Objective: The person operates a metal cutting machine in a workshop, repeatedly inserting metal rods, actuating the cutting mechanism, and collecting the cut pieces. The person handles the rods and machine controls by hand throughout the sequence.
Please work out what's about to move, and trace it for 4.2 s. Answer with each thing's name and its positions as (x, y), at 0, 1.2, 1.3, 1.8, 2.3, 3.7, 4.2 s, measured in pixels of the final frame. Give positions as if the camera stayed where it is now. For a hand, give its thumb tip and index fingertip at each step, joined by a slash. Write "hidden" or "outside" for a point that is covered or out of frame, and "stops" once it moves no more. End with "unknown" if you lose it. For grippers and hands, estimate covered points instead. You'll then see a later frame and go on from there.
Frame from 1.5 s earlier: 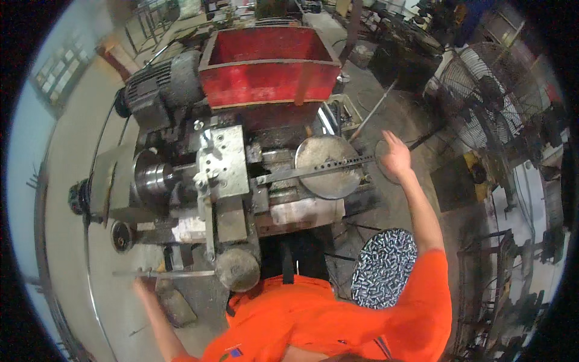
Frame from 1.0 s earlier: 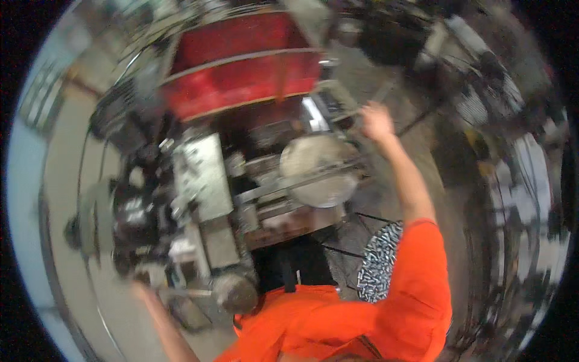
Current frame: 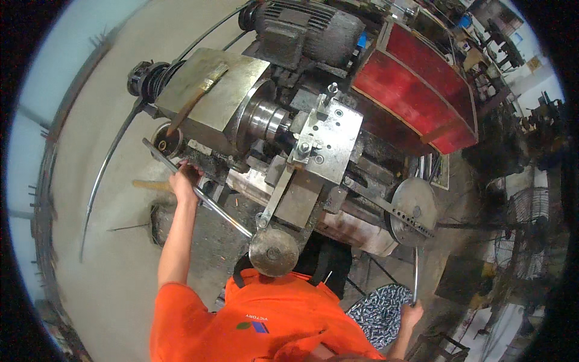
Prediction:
steel feed lever on large disc: (416, 285) (413, 288) (421, 285) (413, 287) (413, 290) (441, 282) (444, 280)
steel cross-slide lever on small disc: (197, 191) (201, 190) (202, 190) (200, 187) (200, 187) (204, 186) (185, 182)
steel tool carriage block: (330, 140) (333, 139) (334, 139) (336, 136) (333, 136) (337, 137) (343, 136)
left hand: (184, 164)/(186, 161) (187, 162)/(189, 160) (188, 163)/(190, 160) (212, 197)/(209, 192) (185, 180)/(185, 178) (182, 163)/(187, 162) (213, 194)/(206, 194)
right hand: (405, 306)/(412, 303) (404, 308)/(407, 305) (413, 303)/(416, 303) (401, 307)/(404, 306) (397, 314)/(401, 313) (436, 293)/(441, 291) (437, 286)/(440, 285)

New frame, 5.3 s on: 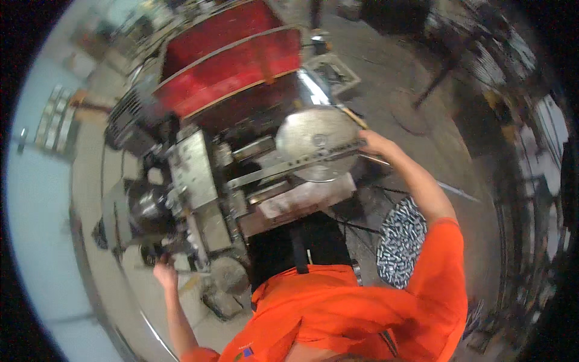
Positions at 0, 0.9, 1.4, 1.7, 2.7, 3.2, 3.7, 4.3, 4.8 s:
steel feed lever on large disc: (425, 179) (425, 179) (425, 179) (425, 179) (425, 179) (413, 179) (411, 176) stops
steel cross-slide lever on small disc: hidden (181, 271) (182, 273) (181, 273) (192, 304) stops
steel tool carriage block: (194, 170) (194, 170) (194, 170) (194, 170) (213, 175) (199, 182) stops
slim hand tool: (355, 119) (266, 121) (241, 116) (328, 109) hidden hidden hidden hidden hidden
left hand: (167, 263)/(163, 258) (181, 255)/(177, 254) (180, 256)/(178, 252) (175, 256)/(171, 250) (178, 299)/(179, 302) (145, 147)/(148, 147) (184, 147)/(183, 150) (186, 141)/(179, 151) (192, 140)/(178, 151)
right hand: (358, 152)/(356, 140) (261, 117)/(273, 118) (226, 111)/(236, 110) (342, 113)/(339, 118) (386, 143)/(382, 138) (398, 158)/(394, 150) (399, 165)/(396, 156) stops

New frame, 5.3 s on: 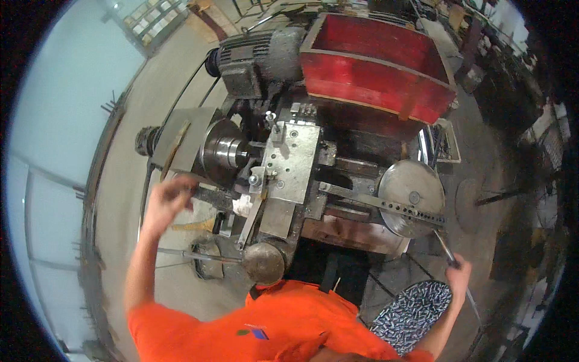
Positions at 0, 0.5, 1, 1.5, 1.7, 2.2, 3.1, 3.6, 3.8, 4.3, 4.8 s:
steel feed lever on large disc: (459, 271) (458, 279) (438, 287) (423, 292) (423, 290) (412, 292) (409, 289) (473, 265) (480, 264) (470, 274) (470, 274)
steel cross-slide lever on small disc: (194, 256) (204, 247) (210, 217) (214, 218) (214, 218) (207, 218) (204, 219) (208, 219) (207, 219) (199, 222) (199, 222)
steel tool carriage block: (290, 161) (300, 157) (304, 151) (293, 151) (292, 152) (296, 151) (290, 152) (281, 160) (274, 161) (263, 161) (263, 161)
left hand: (189, 194)/(193, 187) (181, 231)/(186, 230) (186, 195)/(193, 194) (218, 226)/(218, 221) (212, 223)/(211, 218) (194, 195)/(190, 194) (192, 197)/(190, 194) (200, 197)/(199, 195) (189, 202)/(195, 202) (227, 226)/(224, 224) (223, 229)/(218, 224)
right hand: (451, 268)/(452, 258) (463, 288)/(468, 286) (440, 310)/(447, 308) (423, 320)/(427, 321) (420, 319)/(425, 317) (404, 323)/(403, 322) (394, 327)/(392, 325) (479, 271)/(484, 267) (478, 261)/(495, 246) (426, 284)/(432, 275) (423, 247)/(424, 228)

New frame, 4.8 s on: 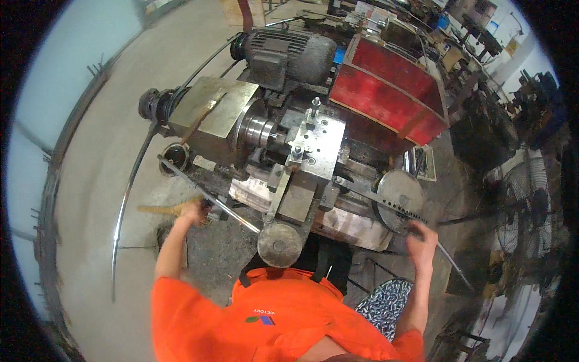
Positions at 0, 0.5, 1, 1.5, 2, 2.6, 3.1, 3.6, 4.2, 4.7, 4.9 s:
long steel collet lever: (127, 195) (127, 195) (124, 200) (115, 195) (139, 207) stops
small shiny metal sleeve: hidden hidden hidden (278, 139) (283, 138) (281, 193) (289, 197) (299, 197) (300, 188) (303, 187) (305, 190)
left hand: (208, 208)/(202, 202) (123, 215)/(121, 217) (126, 206)/(123, 217) (118, 201)/(114, 213) (150, 223)/(148, 236) (281, 194)/(274, 201) (276, 192)/(290, 207) (207, 200)/(203, 175) (163, 207)/(157, 187) (170, 208)/(166, 188) (188, 206)/(185, 187)
right hand: (413, 237)/(414, 222) (282, 146)/(280, 142) (281, 147)/(277, 143) (282, 147)/(280, 144) (287, 146)/(287, 143) (293, 222)/(291, 210) (309, 227)/(290, 207) (316, 228)/(301, 209) (318, 219)/(299, 200) (320, 220)/(303, 201) (321, 223)/(306, 201)

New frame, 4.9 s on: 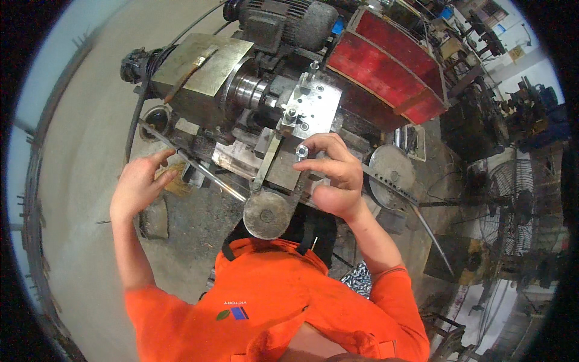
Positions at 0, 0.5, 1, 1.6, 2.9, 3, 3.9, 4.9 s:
small shiny metal sleeve: (301, 153) (291, 162) (291, 168) (291, 168) hidden hidden hidden hidden
left hand: (172, 173)/(169, 152) (236, 177)/(240, 157) (280, 176)/(285, 166) (270, 169)/(260, 163) (118, 71)/(125, 76) (120, 68)/(129, 73) (126, 63)/(135, 61) (76, 113)/(82, 113)
right hand: (317, 190)/(301, 165) (317, 195)/(291, 176) (315, 196)/(292, 179) (319, 197)/(295, 179) (273, 83)/(271, 72) (274, 83)/(270, 73) (268, 84)/(265, 79) (381, 272)/(384, 272)

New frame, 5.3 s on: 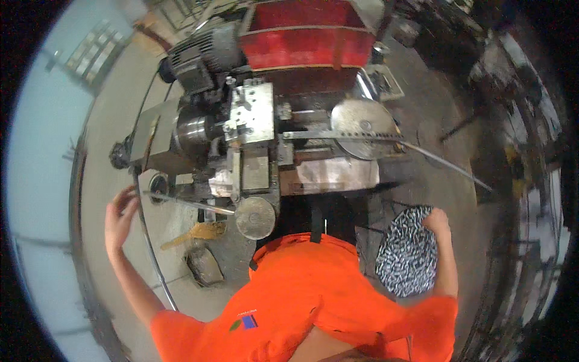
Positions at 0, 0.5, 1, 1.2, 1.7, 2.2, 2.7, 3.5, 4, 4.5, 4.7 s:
steel feed lever on large disc: (447, 164) (447, 164) (447, 164) (447, 164) (447, 164) (447, 164) (447, 164) (447, 164) (445, 164) (449, 195) (423, 210)
long steel collet lever: (147, 240) (147, 240) (147, 240) (147, 240) (147, 240) (157, 248) (139, 237) (132, 231) stops
small shiny metal sleeve: hidden (290, 154) (288, 162) (278, 161) (242, 122) (240, 121) (260, 115) (246, 121) (230, 129) (230, 129) hidden
left hand: (134, 200)/(133, 189) (260, 155)/(283, 164) (261, 164)/(264, 176) (254, 169)/(254, 177) (149, 250)/(140, 246) (170, 267)/(167, 270) (142, 277)/(138, 273) (131, 263)/(128, 259) (198, 221)/(194, 215) (156, 200)/(161, 203) (163, 186)/(163, 189)
right hand: (426, 219)/(430, 216) (297, 186)/(275, 168) (281, 190)/(266, 175) (269, 192)/(256, 180) (230, 130)/(231, 126) (225, 133)/(223, 130) (222, 133)/(224, 129) (230, 135)/(221, 127) (403, 142)/(399, 128) (445, 202)/(450, 194) (420, 233)/(424, 228)

